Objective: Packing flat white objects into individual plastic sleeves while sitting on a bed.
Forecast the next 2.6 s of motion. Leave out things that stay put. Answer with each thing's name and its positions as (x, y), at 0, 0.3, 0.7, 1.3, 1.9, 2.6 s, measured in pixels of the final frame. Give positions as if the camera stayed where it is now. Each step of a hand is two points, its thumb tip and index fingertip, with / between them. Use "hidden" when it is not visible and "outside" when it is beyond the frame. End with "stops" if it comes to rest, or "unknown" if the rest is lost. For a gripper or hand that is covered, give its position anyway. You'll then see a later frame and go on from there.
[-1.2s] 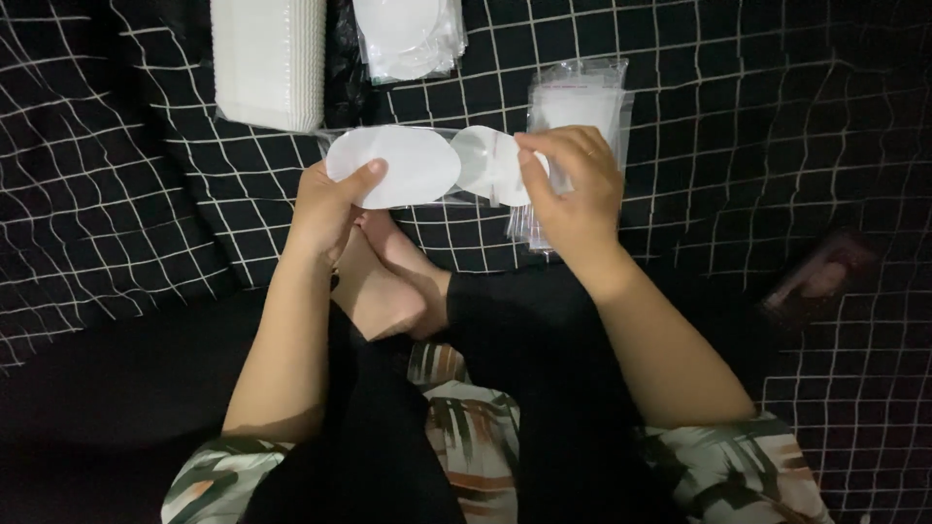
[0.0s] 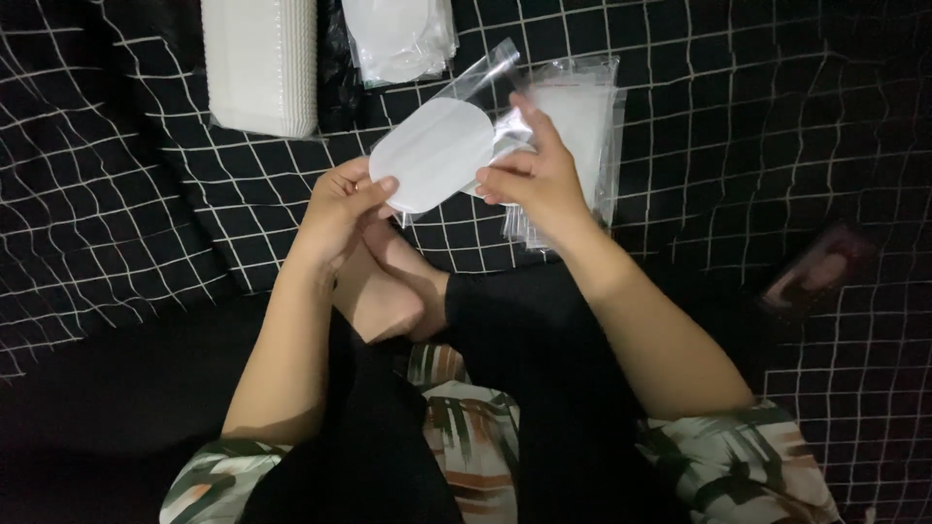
white oval pad in clear plastic sleeve: (437, 151) (444, 157) (446, 156) (428, 133) outside (388, 0)
left hand: (395, 182)/(403, 161) (408, 198)/(417, 174) (398, 183)/(410, 177) (380, 166)/(381, 163) (351, 52)/(357, 58) (356, 64)/(330, 45)
right hand: (478, 177)/(513, 100) (484, 170)/(511, 102) (488, 168)/(508, 105) (503, 163)/(523, 88) (563, 149)/(585, 77) (563, 141)/(582, 80)

